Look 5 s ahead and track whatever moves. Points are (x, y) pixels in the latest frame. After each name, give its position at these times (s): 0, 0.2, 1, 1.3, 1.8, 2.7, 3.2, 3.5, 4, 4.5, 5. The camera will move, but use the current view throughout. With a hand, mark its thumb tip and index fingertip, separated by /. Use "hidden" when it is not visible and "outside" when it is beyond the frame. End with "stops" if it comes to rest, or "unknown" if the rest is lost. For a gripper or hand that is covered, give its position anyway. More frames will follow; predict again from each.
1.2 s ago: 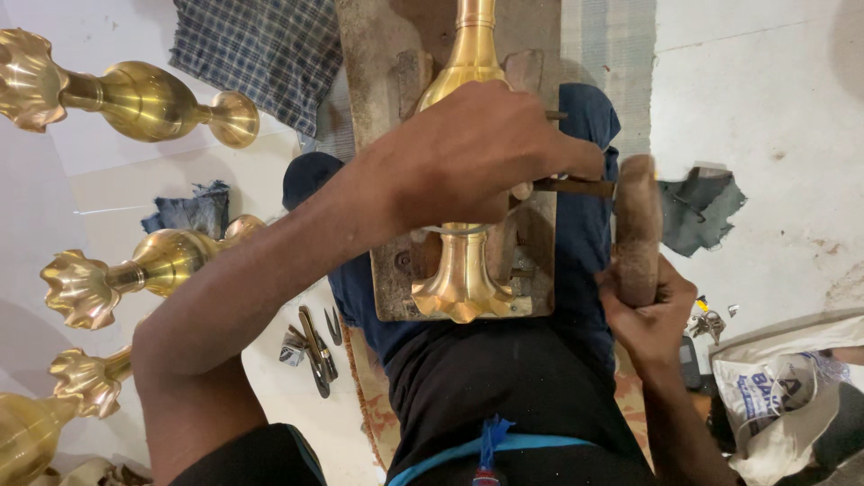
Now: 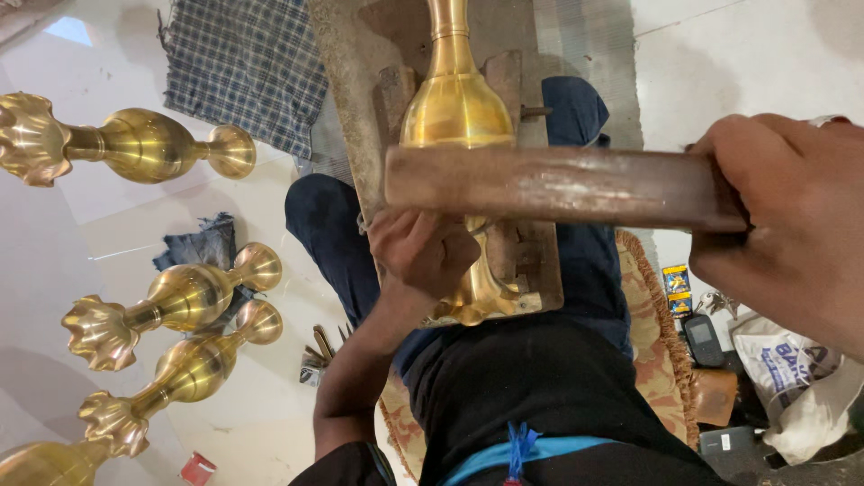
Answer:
wooden mallet stick: (581, 186) (629, 158) (620, 225) (651, 213) (667, 189) (584, 167) (676, 183) (676, 203) (676, 204) (763, 127) (604, 112)
thin metal chisel: hidden hidden (548, 172) (547, 181) (545, 166) (547, 173) (549, 176) (542, 162) (545, 174) (534, 161) (530, 160)
left hand: (457, 220)/(461, 199) (459, 216)/(477, 182) (498, 160)/(570, 146) (493, 169)/(571, 161) (487, 181)/(547, 146) (485, 207)/(484, 195) (506, 175)/(570, 157) (492, 168)/(568, 137) (502, 161)/(579, 150) (507, 176)/(552, 137) (474, 183)/(472, 143)
right hand: (714, 240)/(699, 180) (701, 246)/(708, 204) (590, 289)/(603, 282) (621, 262)/(635, 275) (667, 248)/(675, 230) (719, 211)/(708, 161) (646, 232)/(663, 232) (621, 264)/(634, 265) (645, 243)/(659, 249) (700, 217)/(715, 199) (714, 186)/(726, 144)

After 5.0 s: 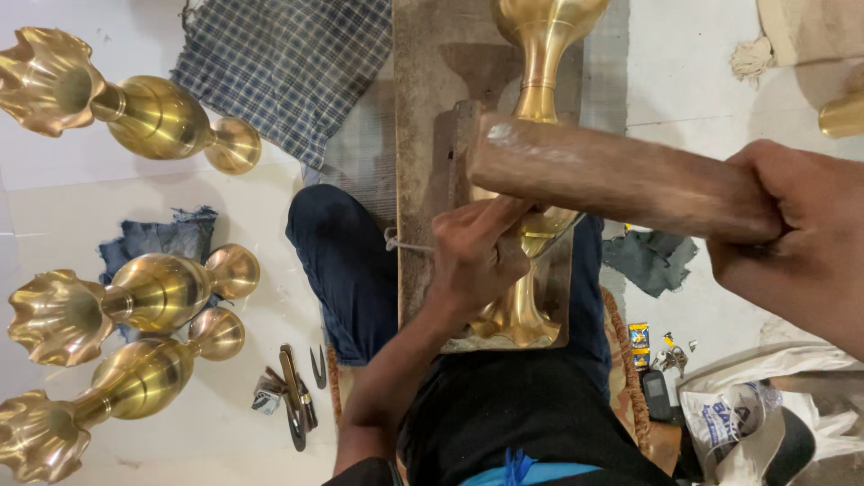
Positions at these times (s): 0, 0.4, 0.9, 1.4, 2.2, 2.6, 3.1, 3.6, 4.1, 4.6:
wooden mallet stick: (635, 182) (592, 183) (672, 206) (692, 234) (632, 173) (589, 173) (659, 209) (736, 203) (787, 208) (663, 147)
left hand: (522, 220)/(540, 184) (509, 216)/(524, 184) (536, 211)/(606, 184) (548, 197)/(626, 197) (523, 204)/(541, 175) (504, 209)/(514, 186) (525, 235)/(573, 189) (556, 199)/(622, 192) (546, 217)/(592, 178) (524, 210)/(530, 176)
right hand: (720, 255)/(730, 224) (716, 246)/(720, 203) (690, 262)/(709, 249) (681, 264)/(698, 272) (734, 224)/(743, 190) (716, 221)/(717, 178) (713, 263)/(737, 236) (687, 273)/(705, 270) (748, 263)/(765, 264) (776, 217)/(765, 176)

